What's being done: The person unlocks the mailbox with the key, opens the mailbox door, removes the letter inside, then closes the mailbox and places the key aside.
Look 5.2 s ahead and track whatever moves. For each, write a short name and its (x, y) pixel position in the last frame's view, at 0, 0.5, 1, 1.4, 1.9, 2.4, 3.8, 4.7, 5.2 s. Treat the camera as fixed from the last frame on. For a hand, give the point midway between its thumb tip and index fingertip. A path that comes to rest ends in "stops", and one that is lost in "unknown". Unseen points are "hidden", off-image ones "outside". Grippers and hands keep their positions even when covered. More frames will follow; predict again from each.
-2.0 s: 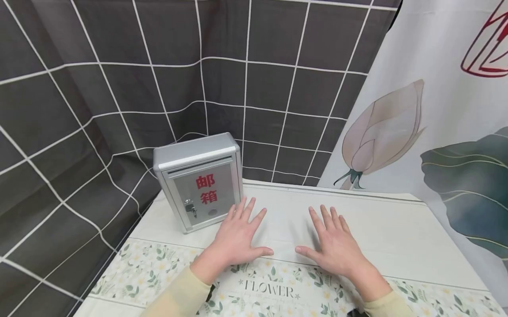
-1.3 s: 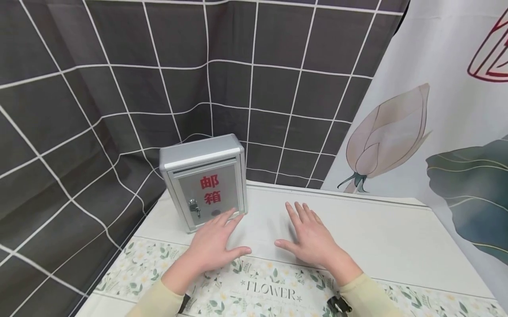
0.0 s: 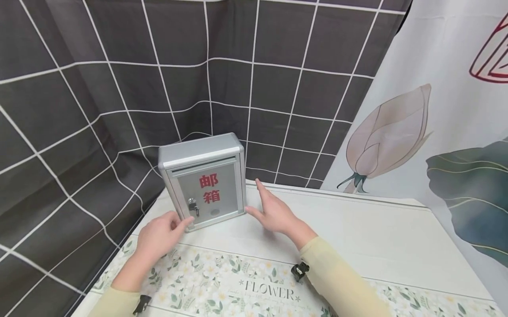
silver metal mailbox: (203, 184) (203, 184) (203, 184) (203, 184) (203, 184) (210, 185) (274, 189) (296, 194) (296, 193)
left hand: (189, 224) (178, 198) (177, 194) (177, 195) (176, 195) (182, 195) (239, 191) (260, 193) (260, 193)
right hand: (254, 193) (249, 181) (249, 176) (246, 175) (244, 174) (251, 177) (314, 193) (336, 202) (336, 202)

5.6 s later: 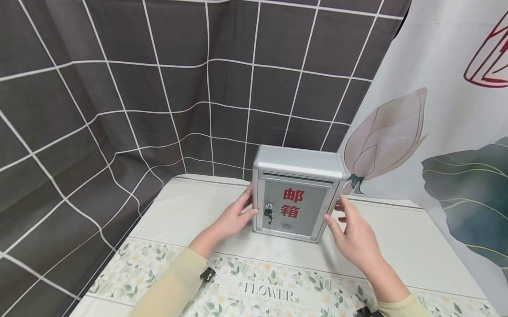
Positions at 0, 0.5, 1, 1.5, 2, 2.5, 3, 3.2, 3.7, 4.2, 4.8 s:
right hand: (337, 205) (329, 216) (299, 219) (279, 219) (271, 216) (270, 216) (270, 215) (270, 214) (268, 214) stops

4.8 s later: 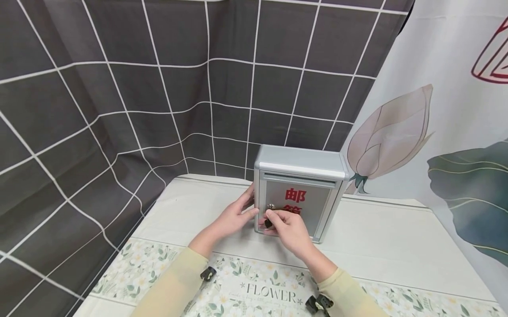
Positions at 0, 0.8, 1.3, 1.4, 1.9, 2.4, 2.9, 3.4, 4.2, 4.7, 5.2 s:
black-headed keys on a ring: (268, 221) (267, 222) (267, 223) (268, 224) (269, 234) (275, 246) (286, 258) (305, 271) (334, 281) (342, 284) (344, 282)
left hand: (260, 195) (260, 195) (260, 195) (260, 195) (260, 196) (260, 195) (260, 196) (260, 195) (260, 195) (260, 195) (254, 187)
right hand: (267, 216) (267, 215) (267, 216) (267, 217) (268, 229) (274, 243) (285, 257) (305, 272) (334, 284) (343, 284) (345, 286)

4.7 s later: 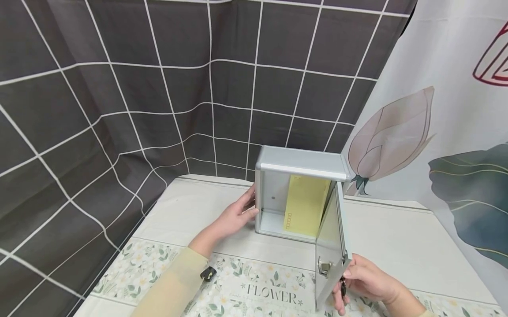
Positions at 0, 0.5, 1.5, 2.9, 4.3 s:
left hand: (261, 196) (255, 188) (270, 200) (295, 202) (306, 204)

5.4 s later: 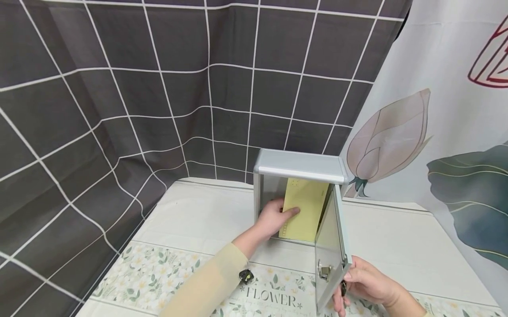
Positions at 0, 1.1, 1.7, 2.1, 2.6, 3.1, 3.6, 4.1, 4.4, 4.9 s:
yellow envelope: (302, 210) (281, 225) (253, 223) (233, 216) (216, 208) (207, 210) (206, 217) (203, 220) stops
left hand: (302, 210) (279, 226) (252, 223) (232, 217) (216, 209) (207, 209) (204, 217) (199, 222) (194, 226) (198, 222)

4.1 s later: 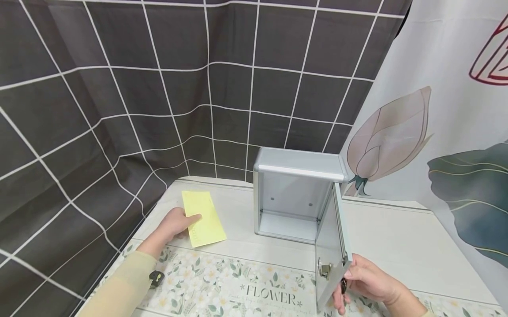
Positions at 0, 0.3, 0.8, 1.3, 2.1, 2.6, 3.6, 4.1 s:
black-headed keys on a ring: (344, 284) (344, 284) (344, 284) (344, 284) (345, 284) (343, 284) (323, 278) (300, 267)
left hand: (199, 221) (195, 225) (198, 221) (216, 205) (250, 196) (258, 195) stops
right hand: (344, 287) (344, 286) (344, 285) (345, 284) (345, 285) (343, 285) (322, 280) (297, 266)

